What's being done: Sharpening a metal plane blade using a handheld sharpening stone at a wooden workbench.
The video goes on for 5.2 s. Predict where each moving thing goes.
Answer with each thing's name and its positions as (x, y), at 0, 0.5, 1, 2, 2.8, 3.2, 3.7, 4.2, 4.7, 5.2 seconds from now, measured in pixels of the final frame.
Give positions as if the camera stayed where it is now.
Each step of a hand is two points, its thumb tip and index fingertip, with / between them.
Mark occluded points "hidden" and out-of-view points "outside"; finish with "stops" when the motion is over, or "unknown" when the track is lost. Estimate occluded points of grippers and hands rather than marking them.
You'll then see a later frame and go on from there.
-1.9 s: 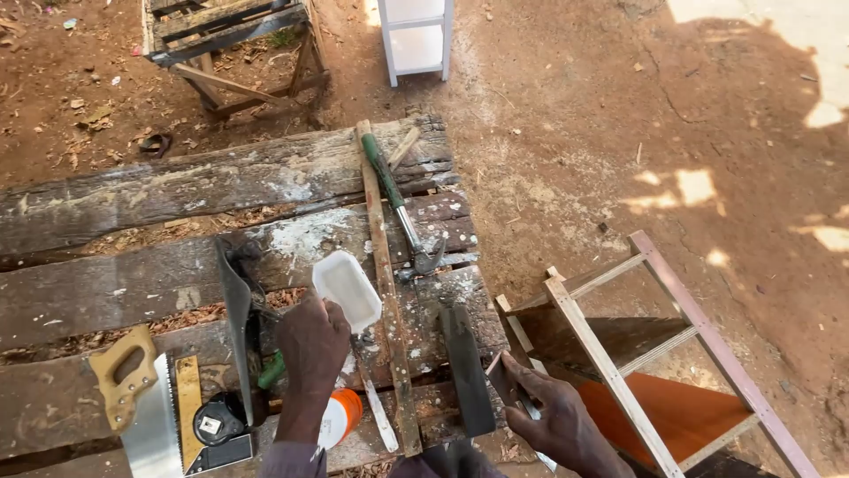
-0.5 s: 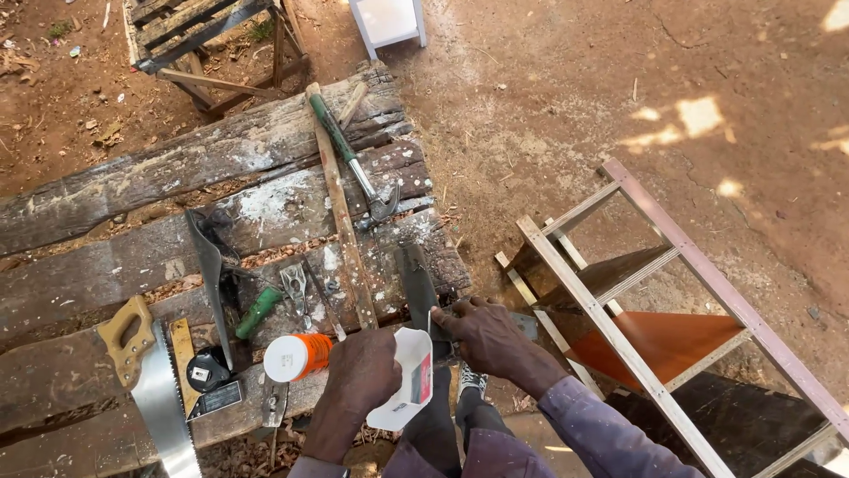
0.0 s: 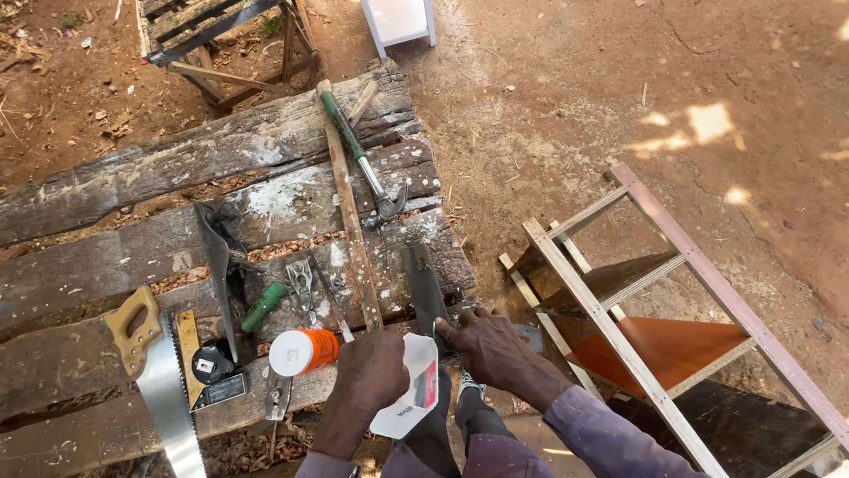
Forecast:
white plastic tub: (409, 386) (408, 384) (400, 375) (301, 212) stops
slotted metal plane blade: (491, 335) (479, 316) (483, 330) (484, 332) (475, 333) (475, 342) (476, 326) (486, 346) (475, 338) (473, 331)
left hand: (392, 370)/(393, 361) (391, 366)/(392, 364) (384, 363)/(372, 367) (277, 218)/(271, 216) (428, 386)/(443, 334) (432, 399)/(424, 345) (428, 370)/(425, 328) (436, 390)/(436, 342) (432, 386)/(427, 339) (429, 377)/(426, 325)
right hand: (464, 343)/(438, 317) (444, 322)/(430, 297) (461, 336)/(438, 311) (461, 332)/(440, 317) (454, 337)/(431, 311) (446, 339)/(422, 315) (462, 325)/(431, 301) (463, 345)/(431, 315) (459, 343)/(427, 312) (458, 333)/(429, 301)

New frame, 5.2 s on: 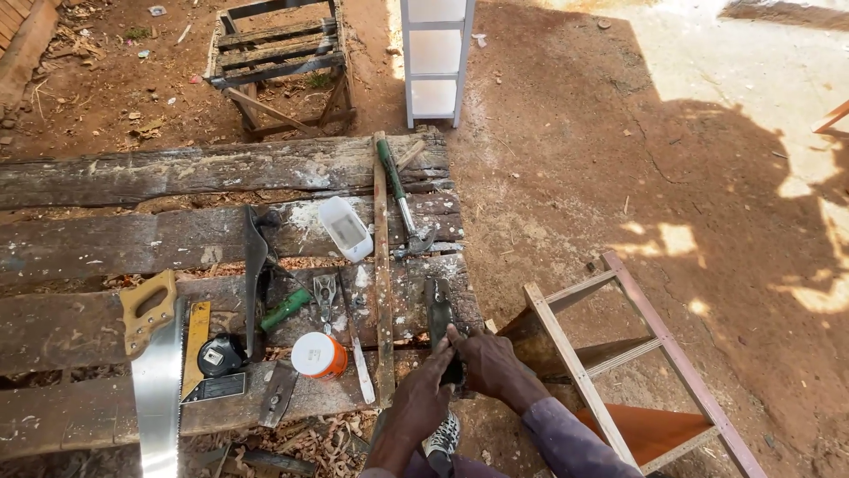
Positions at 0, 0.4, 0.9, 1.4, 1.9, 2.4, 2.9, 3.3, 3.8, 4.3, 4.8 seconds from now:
slotted metal plane blade: (488, 358) (489, 356) (491, 352) (492, 347) (494, 342) (499, 399) (495, 398) (481, 391) (467, 360) (473, 378) (475, 369)
right hand: (471, 361)/(449, 328) (479, 357)/(453, 334) (460, 267)/(441, 232) (448, 329)/(436, 301) (483, 352)/(468, 331) (500, 366)/(479, 372) (496, 368)/(468, 370) (463, 398)/(477, 355) (458, 375)/(465, 342) (469, 392)/(471, 384) (474, 381)/(476, 362)

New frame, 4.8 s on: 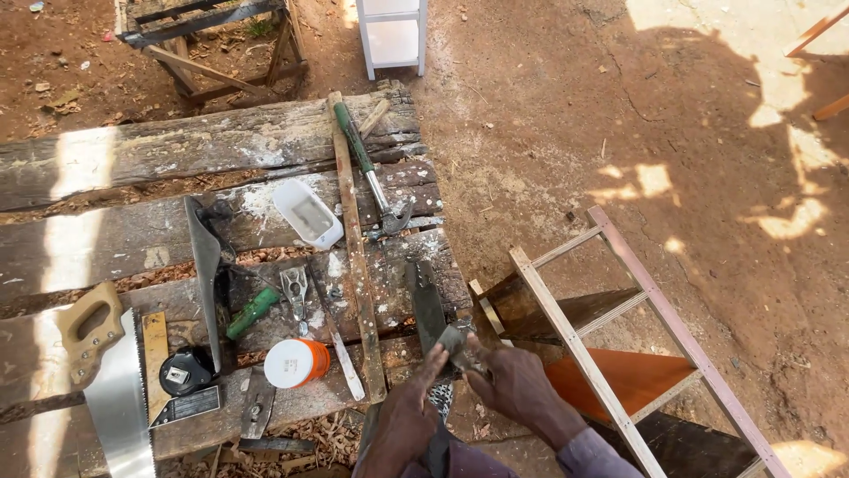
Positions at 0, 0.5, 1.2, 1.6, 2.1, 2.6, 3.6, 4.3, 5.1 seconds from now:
slotted metal plane blade: (472, 360) (473, 355) (470, 314) (514, 409) (562, 469) outside (490, 411) (485, 330) (490, 346)
left hand: (422, 410)/(436, 348) (426, 397)/(438, 341) (419, 337)/(420, 290) (487, 372)/(485, 346) (551, 450)/(551, 444) outside (457, 397)/(456, 392) (444, 387)/(446, 340) (455, 391)/(441, 352)
right hand: (472, 371)/(472, 348) (468, 365)/(467, 337) (469, 332)/(469, 289) (529, 397)/(467, 397) (577, 443)/(503, 424) (571, 477)/(546, 442) (472, 438)/(486, 374) (469, 336)/(432, 316) (474, 360)/(437, 331)

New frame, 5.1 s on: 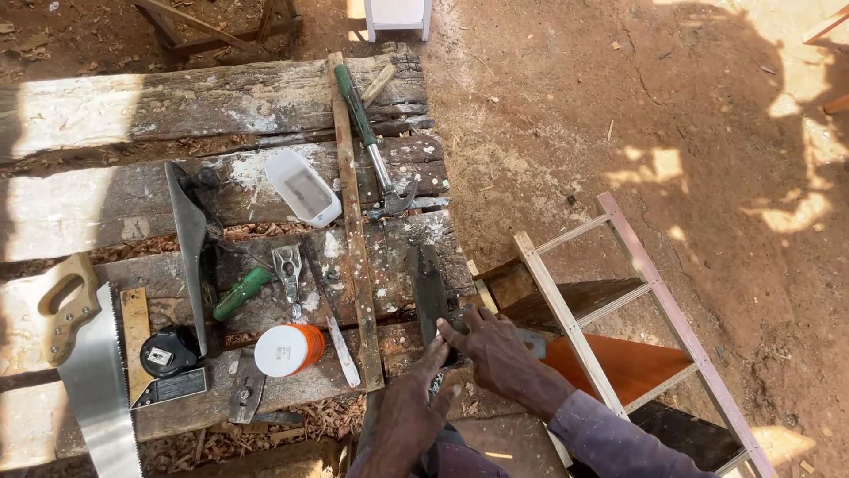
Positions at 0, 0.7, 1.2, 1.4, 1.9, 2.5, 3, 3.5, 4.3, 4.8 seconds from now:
slotted metal plane blade: (494, 340) (489, 312) (487, 315) (492, 351) (490, 350) (491, 358) (487, 356) (484, 322) (458, 335) (462, 355)
left hand: (457, 387)/(442, 344) (447, 348)/(438, 308) (446, 349)/(439, 311) (448, 390)/(440, 348) (446, 391)/(439, 348) (452, 400)/(444, 358) (450, 397)/(439, 363) (407, 349)/(393, 318) (449, 396)/(434, 343) (447, 408)/(435, 363)
right hand: (475, 353)/(437, 321) (463, 315)/(438, 291) (463, 317)/(439, 292) (473, 359)/(438, 328) (472, 358)/(436, 325) (472, 363)/(439, 334) (469, 364)/(436, 336) (473, 324)/(462, 293) (462, 330)/(454, 335) (459, 348)/(465, 368)

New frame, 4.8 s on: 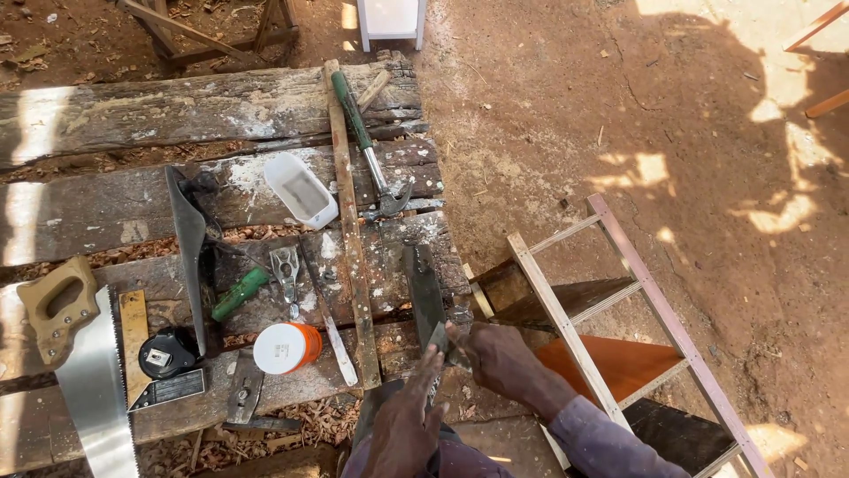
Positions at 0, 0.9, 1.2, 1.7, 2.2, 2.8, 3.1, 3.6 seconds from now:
slotted metal plane blade: (459, 348) (458, 323) (458, 318) (458, 319) (460, 324) (456, 309) (458, 357) (457, 355)
left hand: (446, 398)/(433, 356) (434, 369)/(435, 327) (437, 364)/(434, 314) (436, 368)/(436, 316) (436, 371)/(437, 319) (434, 350)/(436, 304) (439, 394)/(438, 347) (440, 395)/(438, 349)
right hand: (457, 341)/(463, 361) (460, 313)/(451, 325) (450, 316)/(449, 319) (457, 312)/(454, 329) (464, 318)/(449, 312) (464, 303)/(459, 321) (464, 341)/(451, 342) (463, 343)/(451, 344)

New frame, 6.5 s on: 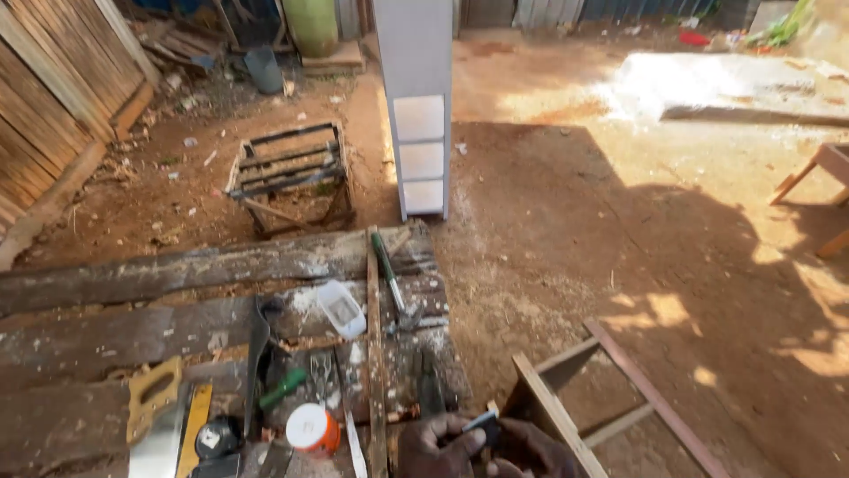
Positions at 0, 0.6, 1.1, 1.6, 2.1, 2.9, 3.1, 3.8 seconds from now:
slotted metal plane blade: (488, 430) (471, 452) (472, 415) (469, 417) (469, 404) (451, 409) (452, 413) (455, 369)
left hand: (483, 429)/(482, 432) (445, 453)/(446, 457) (448, 474)/(445, 434) (447, 474)/(442, 424) (453, 448)/(440, 404) (443, 468)/(437, 417) (443, 469)/(438, 416) (400, 408)/(386, 378)
right hand: (490, 461)/(492, 422) (473, 476)/(470, 423) (465, 429)/(438, 395) (465, 424)/(436, 400) (468, 410)/(438, 388) (457, 406)/(446, 400) (460, 410)/(448, 407) (445, 381)/(445, 356)

